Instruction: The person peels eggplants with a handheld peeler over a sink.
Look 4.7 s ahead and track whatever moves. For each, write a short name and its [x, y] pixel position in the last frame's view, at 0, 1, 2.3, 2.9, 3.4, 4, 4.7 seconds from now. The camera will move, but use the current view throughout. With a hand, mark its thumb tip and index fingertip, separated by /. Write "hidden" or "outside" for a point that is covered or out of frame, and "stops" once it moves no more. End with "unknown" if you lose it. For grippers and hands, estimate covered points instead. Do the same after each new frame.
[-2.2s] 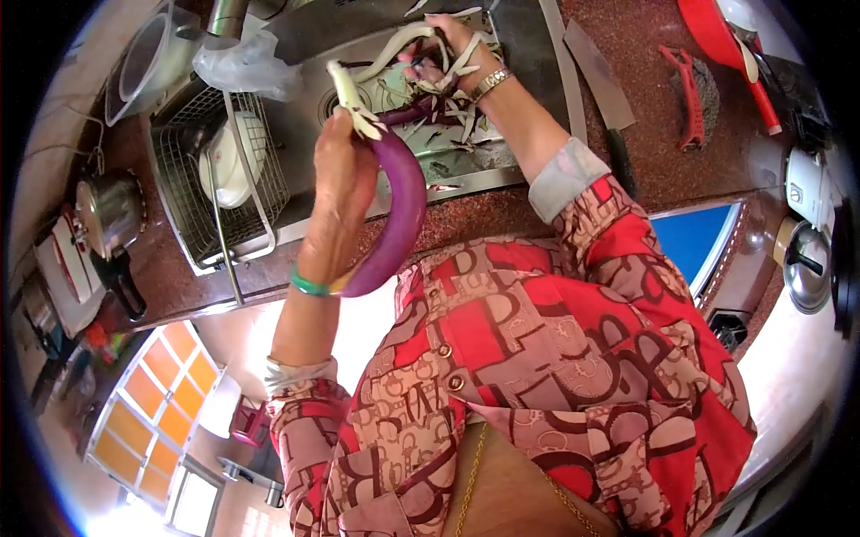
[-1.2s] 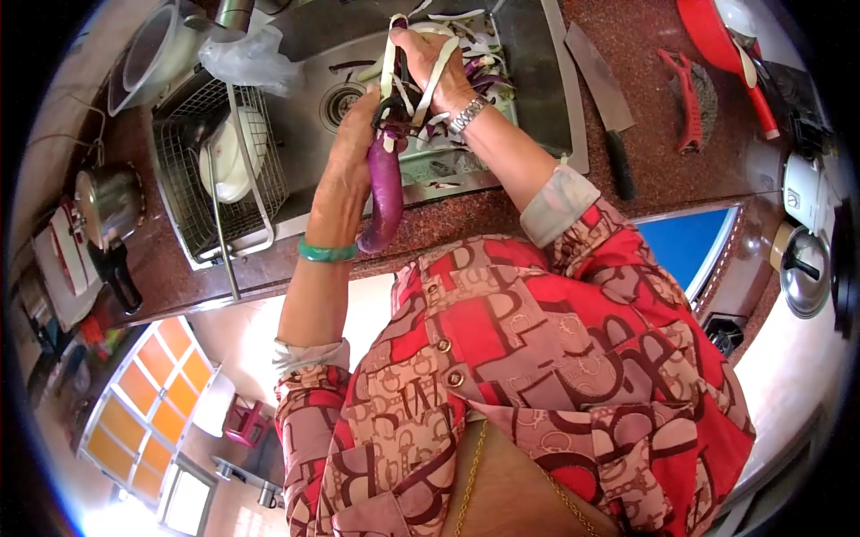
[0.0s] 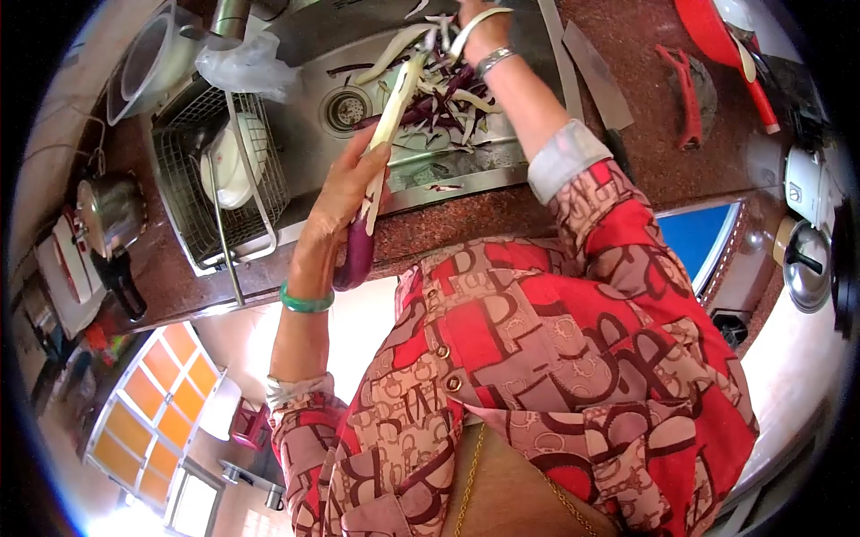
long curved purple eggplant: [375, 175] [365, 170] [351, 168] [364, 165] [344, 173] [363, 161] [336, 182]
black handheld peeler: [449, 34] [399, 83] [393, 91] [390, 101] [434, 55] [396, 102] [451, 49]
left hand: [386, 144]/[388, 132] [363, 89]/[382, 110] [362, 82]/[382, 83] [357, 77]/[376, 73] [343, 99]/[371, 115] [372, 75]/[390, 76] [356, 106]/[380, 100]
right hand: outside/[451, 11] [407, 16]/[403, 41] [395, 29]/[406, 52] [392, 36]/[405, 64] [425, 20]/[445, 18] [385, 36]/[400, 50] [449, 2]/[449, 24]

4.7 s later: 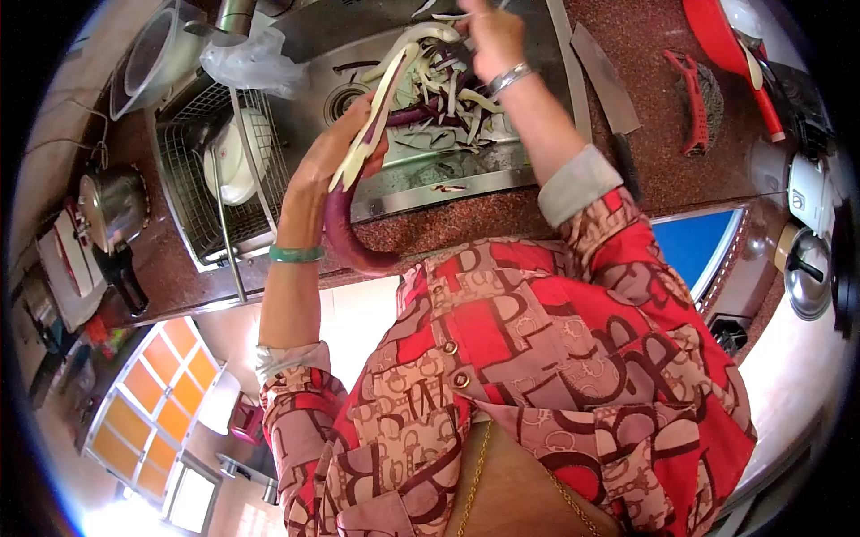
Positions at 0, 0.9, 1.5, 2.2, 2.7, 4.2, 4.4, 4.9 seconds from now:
long curved purple eggplant: [345, 180] [362, 178] [358, 162] [360, 144] [404, 134] [438, 122] [443, 128] [442, 104]
black handheld peeler: [464, 47] [420, 69] [416, 98] [462, 122] [458, 76] [442, 73] [444, 83] [471, 70]
left hand: [367, 103]/[391, 97] [397, 105]/[400, 92] [336, 75]/[362, 75] [243, 94]/[301, 83] [336, 122]/[395, 130] [395, 157]/[401, 177] [415, 166]/[420, 184] [383, 113]/[413, 130]
right hand: outside/[462, 21] outside/[427, 17] [413, 28]/[410, 38] [457, 66]/[441, 77] outside/[428, 22] [428, 1]/[427, 26] [409, 17]/[419, 38] [477, 22]/[474, 27]

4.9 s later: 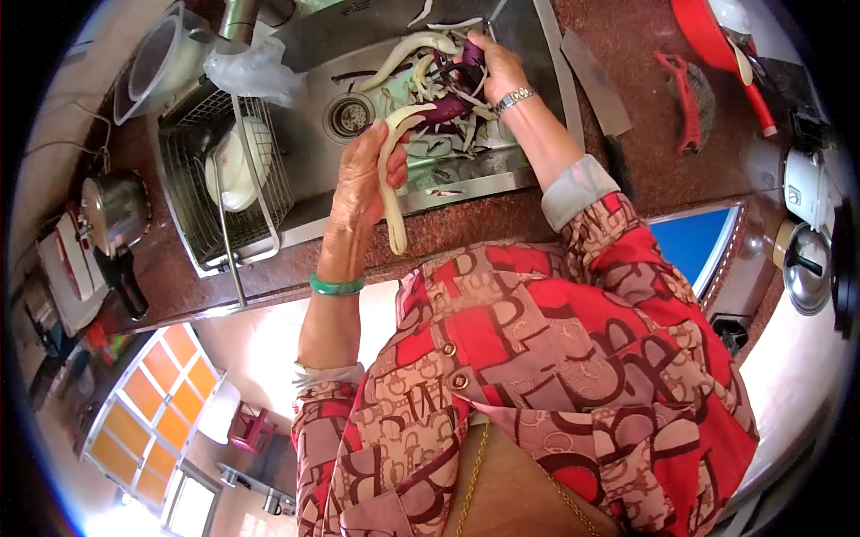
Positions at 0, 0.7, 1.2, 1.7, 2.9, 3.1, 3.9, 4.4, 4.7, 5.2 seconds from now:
long curved purple eggplant: [437, 111] [444, 78] [415, 111] [371, 106] [404, 132] [414, 149] [381, 108] [429, 173] [410, 126] [424, 139]
black handheld peeler: [465, 78] [474, 61] [415, 91] [416, 102] [416, 97] [429, 76] [408, 108] [445, 64] [437, 73] [429, 95]
short peeled eggplant piece: hidden [384, 108] [347, 118] stops
left hand: [379, 120]/[409, 136] [382, 114]/[390, 111] [397, 103]/[429, 110] [334, 81]/[365, 79] [404, 115]/[409, 120] [403, 121]/[425, 152] [339, 90]/[366, 84] [416, 131]/[439, 156] [374, 89]/[403, 90] [439, 143]/[430, 121]
right hand: [470, 31]/[467, 36] [480, 12]/[473, 19] [374, 38]/[383, 51] [412, 30]/[428, 64] [386, 36]/[407, 72] [401, 19]/[411, 53] [404, 34]/[407, 66] [432, 8]/[423, 34] [436, 11]/[430, 38] [409, 29]/[429, 54]

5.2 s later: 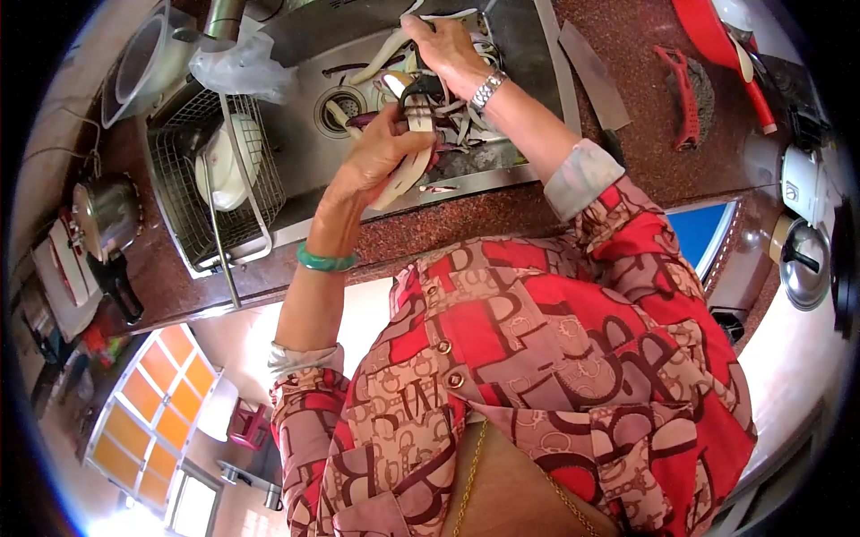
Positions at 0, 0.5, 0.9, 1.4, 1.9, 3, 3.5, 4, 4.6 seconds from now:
long curved purple eggplant: [419, 134] [411, 163] [392, 126] [401, 134] [392, 131] [404, 122] [390, 111] [384, 111] [353, 122]
black handheld peeler: [423, 89] [449, 59] [405, 113] [422, 72] [404, 118] [442, 50] [443, 49] [444, 49] [438, 57]
left hand: [434, 139]/[425, 115] [409, 184]/[420, 140] [368, 82]/[399, 81] [382, 89]/[425, 110] [366, 94]/[393, 92] [392, 96]/[439, 119] [408, 125]/[384, 112] [405, 133]/[392, 114] [327, 92]/[363, 105]
right hand: [403, 21]/[424, 46] [433, 16]/[427, 34] [386, 55]/[405, 67] [384, 20]/[407, 39] [378, 54]/[398, 64] [424, 9]/[414, 24] [438, 4]/[439, 22] [444, 4]/[443, 19] [438, 13]/[431, 26]

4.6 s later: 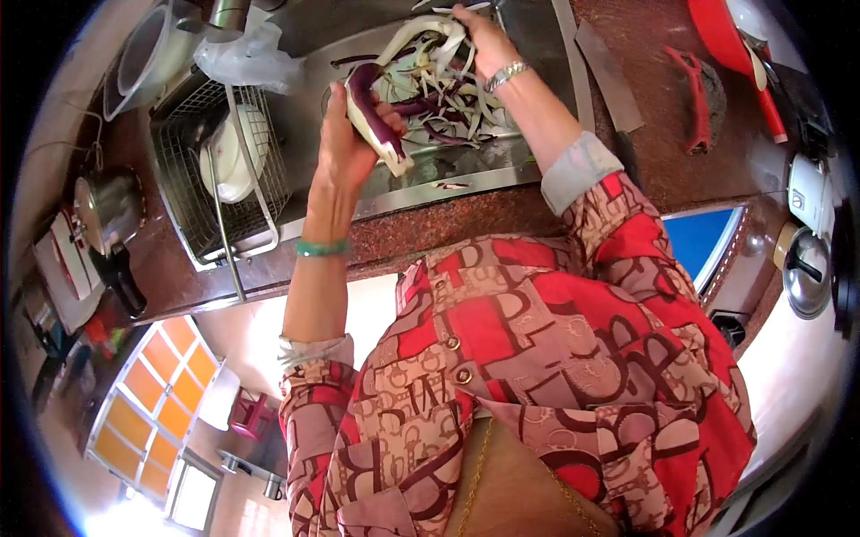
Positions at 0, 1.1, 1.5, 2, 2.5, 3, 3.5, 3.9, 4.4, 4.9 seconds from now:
long curved purple eggplant: [364, 115] [392, 109] [377, 107] [397, 127] [384, 119] [389, 116] [389, 114] [388, 116] [397, 120] [384, 102]
black handheld peeler: [450, 51] [410, 91] [412, 96] [445, 50] [455, 36] [412, 79] [409, 70] [469, 33] [430, 58] [409, 105]
left hand: [337, 85]/[374, 98] [379, 67]/[409, 79] [365, 72]/[393, 72] [393, 86]/[416, 111] [367, 75]/[418, 95] [369, 77]/[405, 83] [370, 74]/[405, 79] [370, 92]/[416, 114] [370, 79]/[406, 100] [370, 73]/[398, 65]
right hand: [452, 6]/[444, 19] [379, 35]/[398, 53] [398, 26]/[407, 51] outside/[428, 5] outside/[441, 2] [412, 18]/[423, 43] [406, 14]/[422, 36] outside/[471, 15] outside/[440, 17] [400, 38]/[413, 64]

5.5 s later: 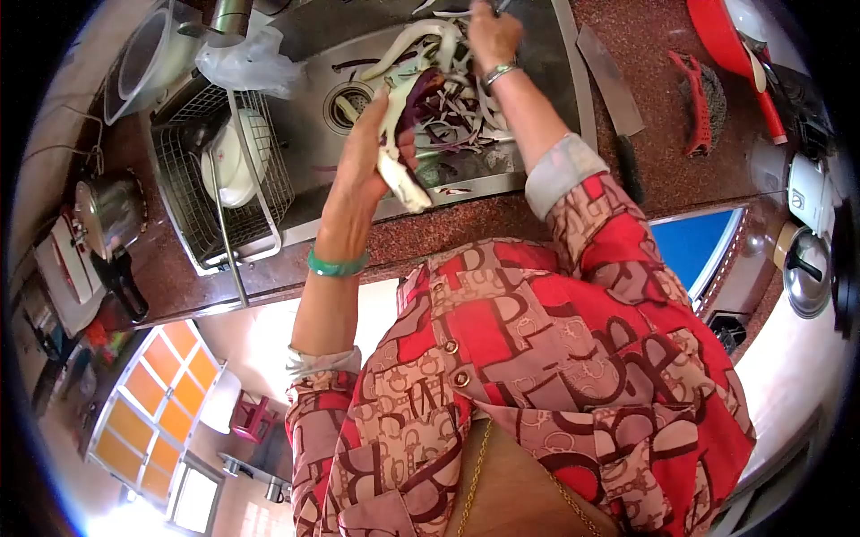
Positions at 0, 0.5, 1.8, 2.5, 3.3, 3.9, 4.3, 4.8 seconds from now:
long curved purple eggplant: [395, 129] [386, 103] [403, 132] [389, 124] [391, 99] [411, 142] [381, 103] [341, 109]
black handheld peeler: [468, 47] [406, 115] [446, 57] [470, 42] [407, 103] [463, 55] [401, 114] [456, 74]
left hand: [380, 98]/[403, 115] [372, 73]/[398, 71] [385, 98]/[399, 105] [406, 111]/[398, 107] [370, 68]/[398, 70] [394, 120]/[426, 147] [360, 87]/[387, 93] [315, 81]/[334, 86]
right hand: [475, 2]/[480, 24] [413, 43]/[420, 77] [456, 7]/[460, 30] outside/[483, 12] [415, 23]/[416, 49] outside/[462, 9] [405, 35]/[408, 71] [460, 24]/[449, 33]

